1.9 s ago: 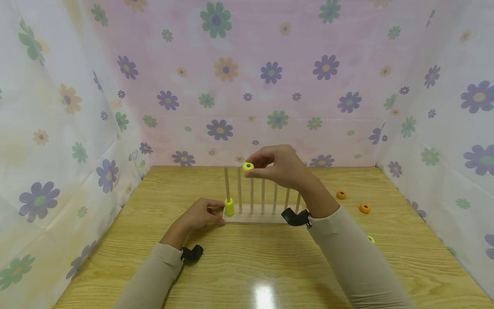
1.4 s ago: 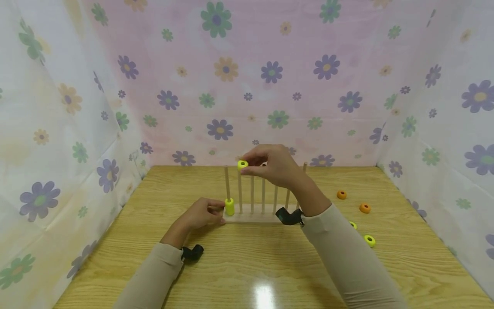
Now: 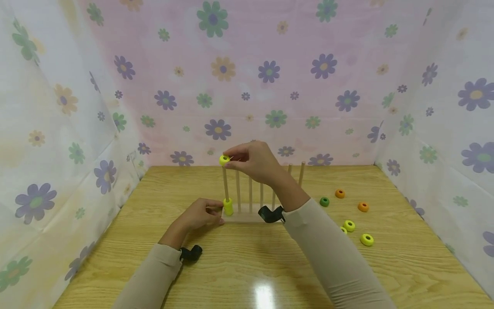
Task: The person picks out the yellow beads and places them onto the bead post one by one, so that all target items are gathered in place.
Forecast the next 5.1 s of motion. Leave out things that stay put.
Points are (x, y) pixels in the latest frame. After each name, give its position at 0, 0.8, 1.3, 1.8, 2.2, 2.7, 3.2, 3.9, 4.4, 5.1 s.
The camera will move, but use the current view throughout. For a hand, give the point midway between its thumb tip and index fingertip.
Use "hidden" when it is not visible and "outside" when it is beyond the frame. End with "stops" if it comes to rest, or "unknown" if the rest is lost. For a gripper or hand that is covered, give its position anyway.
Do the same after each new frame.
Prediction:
yellow bead: (225, 160) (224, 162) (223, 164) (223, 165) (224, 166) (223, 168) (223, 168) (224, 169) (224, 169) (227, 199)

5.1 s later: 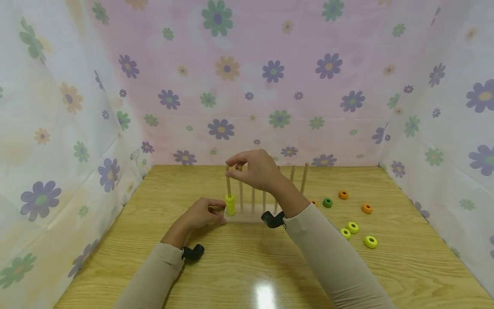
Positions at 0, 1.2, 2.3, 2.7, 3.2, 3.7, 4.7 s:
right hand: (229, 170) (240, 166) (269, 183) (284, 184) (304, 190) (321, 198) (351, 216)

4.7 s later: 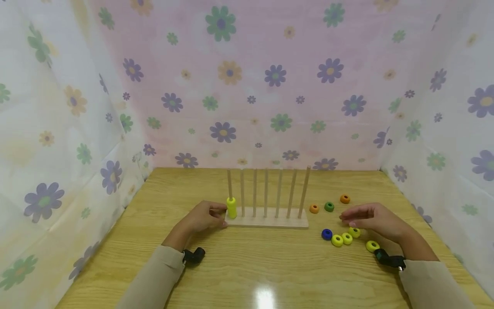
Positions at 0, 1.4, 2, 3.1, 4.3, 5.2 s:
yellow bead: (354, 232) (353, 232) (352, 228) (351, 218) (343, 204) (334, 192)
right hand: (353, 220) (358, 229) (357, 226) (356, 217) (349, 204) (341, 191)

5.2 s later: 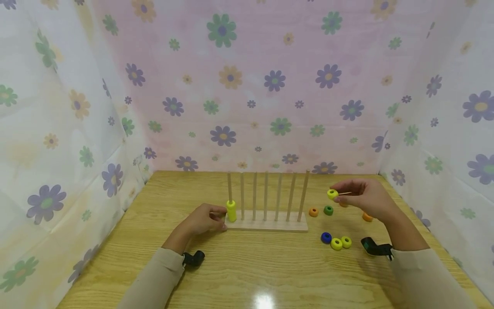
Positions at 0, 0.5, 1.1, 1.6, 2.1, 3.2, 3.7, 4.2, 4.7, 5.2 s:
yellow bead: (333, 194) (328, 187) (322, 181) (315, 177) (306, 174) (282, 167) (269, 165) (257, 164) (247, 165) (235, 168)
right hand: (340, 194) (335, 187) (331, 183) (325, 181) (316, 177) (293, 170) (278, 168) (263, 165) (253, 166) (242, 170)

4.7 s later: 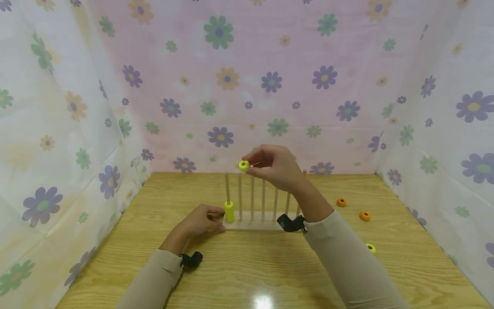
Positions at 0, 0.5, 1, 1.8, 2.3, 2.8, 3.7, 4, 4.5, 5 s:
yellow bead: (244, 166) (233, 168) (230, 164) (225, 169) (225, 170) (225, 172) (225, 173) (224, 171) (224, 173) (226, 168)
right hand: (250, 167) (239, 170) (237, 168) (232, 171) (232, 172) (232, 173) (231, 175) (231, 173) (230, 175) (231, 170)

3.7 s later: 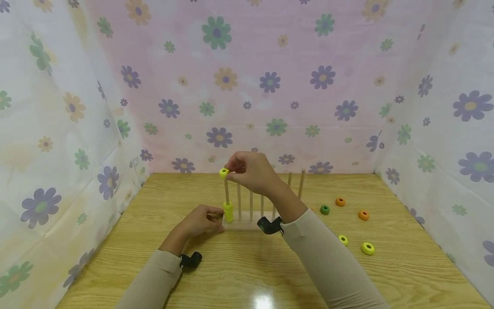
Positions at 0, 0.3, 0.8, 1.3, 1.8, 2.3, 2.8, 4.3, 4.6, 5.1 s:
yellow bead: (224, 173) (223, 171) (223, 173) (225, 168) (223, 169) (228, 201) stops
right hand: (230, 175) (230, 173) (229, 175) (230, 170) (229, 171) (229, 173) (230, 171) (272, 194) (278, 199) (295, 204)

